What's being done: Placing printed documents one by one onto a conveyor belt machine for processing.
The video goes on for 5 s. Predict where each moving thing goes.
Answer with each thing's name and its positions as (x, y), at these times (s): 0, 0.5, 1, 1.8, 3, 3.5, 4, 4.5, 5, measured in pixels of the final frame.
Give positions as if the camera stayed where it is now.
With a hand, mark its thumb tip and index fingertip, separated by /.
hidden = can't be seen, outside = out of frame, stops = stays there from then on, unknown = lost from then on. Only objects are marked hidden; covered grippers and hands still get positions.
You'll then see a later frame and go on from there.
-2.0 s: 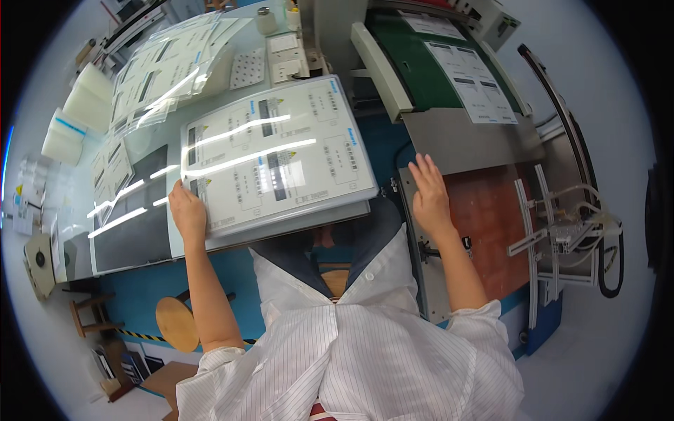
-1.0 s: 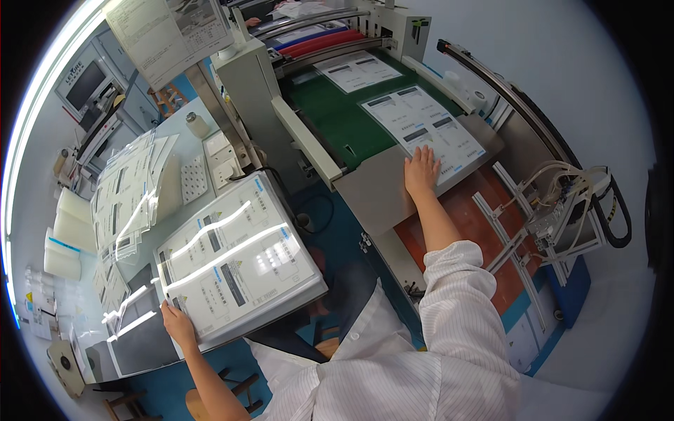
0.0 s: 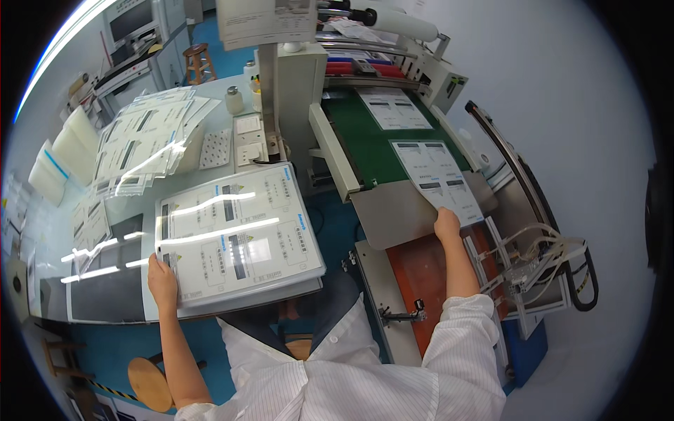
glossy printed label sheet: (437, 179) (292, 167) (221, 239) (227, 234) (232, 236) (232, 236) (232, 236) hidden hidden
glossy printed label sheet: (395, 109) (395, 109) (395, 109) (395, 109) (434, 175) (434, 190) (314, 216) (220, 246) (217, 236)
left hand: (159, 260)/(154, 253) (150, 257)/(154, 252) (162, 271)/(164, 269) (160, 282)/(157, 277) (159, 267)/(150, 262) (160, 267)/(150, 262) (164, 264)/(153, 256) (164, 275)/(164, 269) (160, 281)/(155, 276)
right hand: (441, 220)/(439, 214) (345, 267)/(325, 256) (321, 270)/(297, 263) (310, 274)/(292, 257) (420, 209)/(436, 202) (425, 239)/(429, 220) (363, 267)/(343, 253) (315, 270)/(290, 264) (313, 269)/(287, 257)

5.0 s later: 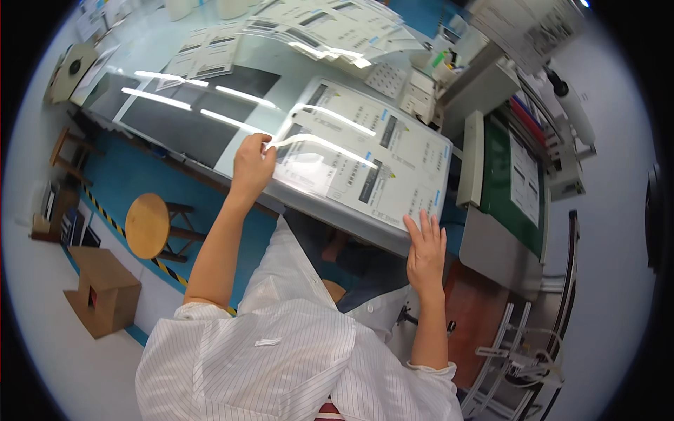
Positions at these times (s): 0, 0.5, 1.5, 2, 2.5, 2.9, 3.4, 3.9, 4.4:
glossy printed label sheet: (524, 179) (524, 179) (524, 179) (519, 249) (520, 250) (498, 172) (370, 170) (365, 156) (366, 156)
left hand: (271, 148)/(267, 139) (268, 147)/(265, 136) (271, 135)/(268, 131) (266, 132)/(261, 131) (271, 135)/(267, 135) (280, 137)/(272, 125) (291, 147)/(292, 149) (271, 151)/(265, 142) (272, 150)/(265, 138)
right hand: (419, 242)/(410, 217) (418, 241)/(417, 216) (461, 233)/(458, 227) (489, 271)/(504, 267) (500, 274)/(500, 272) (494, 261)/(498, 244) (423, 258)/(414, 246) (412, 241)/(407, 223) (419, 242)/(414, 224)

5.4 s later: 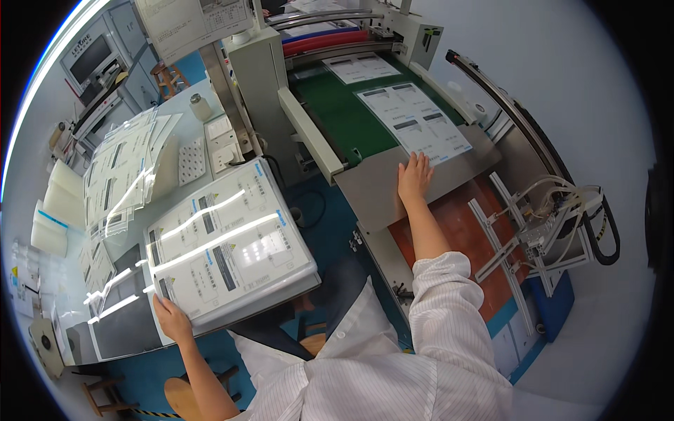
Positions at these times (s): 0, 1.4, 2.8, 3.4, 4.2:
glossy printed label sheet: (413, 120) (321, 185) (209, 251) (224, 242) (224, 242)
glossy printed label sheet: (360, 67) (360, 67) (360, 67) (360, 67) (425, 140)
left hand: (163, 299)/(154, 294) (166, 295)/(149, 290) (168, 307)/(163, 302) (167, 285)/(157, 283) (163, 290)/(153, 289)
right hand: (401, 165)/(414, 152) (373, 233)/(354, 212) (293, 276)/(275, 256) (368, 200)/(372, 182) (407, 163)/(421, 152)

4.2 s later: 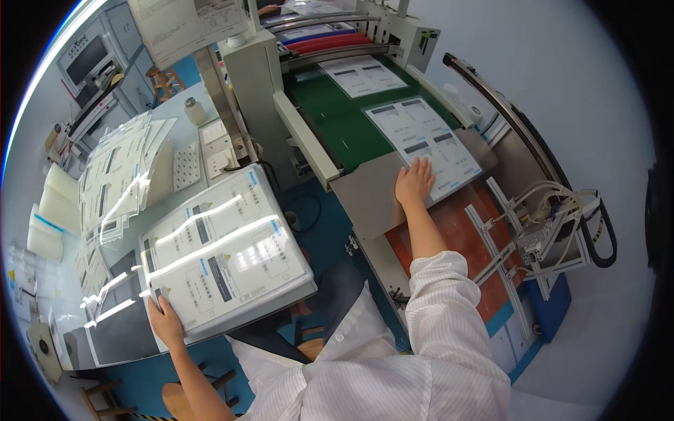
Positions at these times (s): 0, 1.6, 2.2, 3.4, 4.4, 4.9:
glossy printed label sheet: (423, 145) (178, 300) (199, 266) (222, 248) stops
glossy printed label sheet: (362, 76) (362, 76) (362, 76) (362, 76) (409, 186) (281, 182)
left hand: (160, 299)/(150, 297) (163, 304)/(163, 297) (163, 312)/(158, 303) (154, 296)/(152, 294) (160, 298)/(157, 297) (161, 294)/(157, 292)
right hand: (404, 169)/(419, 158) (290, 282)/(265, 281) (279, 291)/(262, 278) (398, 170)/(410, 158) (382, 232)/(398, 206) (363, 249)/(338, 220)

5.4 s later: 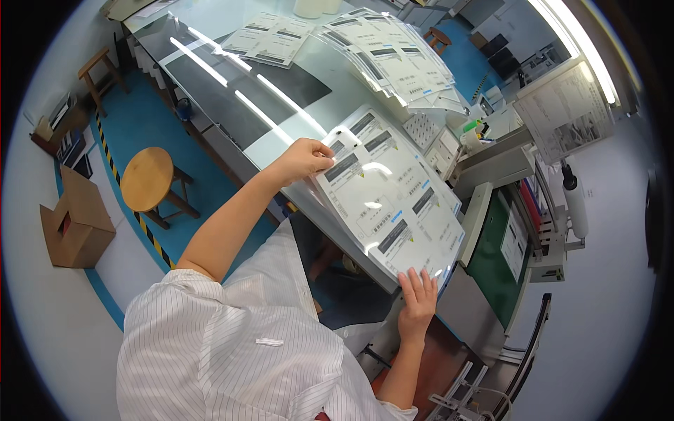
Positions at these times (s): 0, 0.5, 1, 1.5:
left hand: (332, 161)/(332, 157) (310, 156)/(309, 144) (309, 135)/(313, 128) (318, 139)/(315, 131)
right hand: (412, 291)/(403, 275) (403, 274)/(407, 257) (426, 278)/(436, 267) (427, 276)/(432, 265)

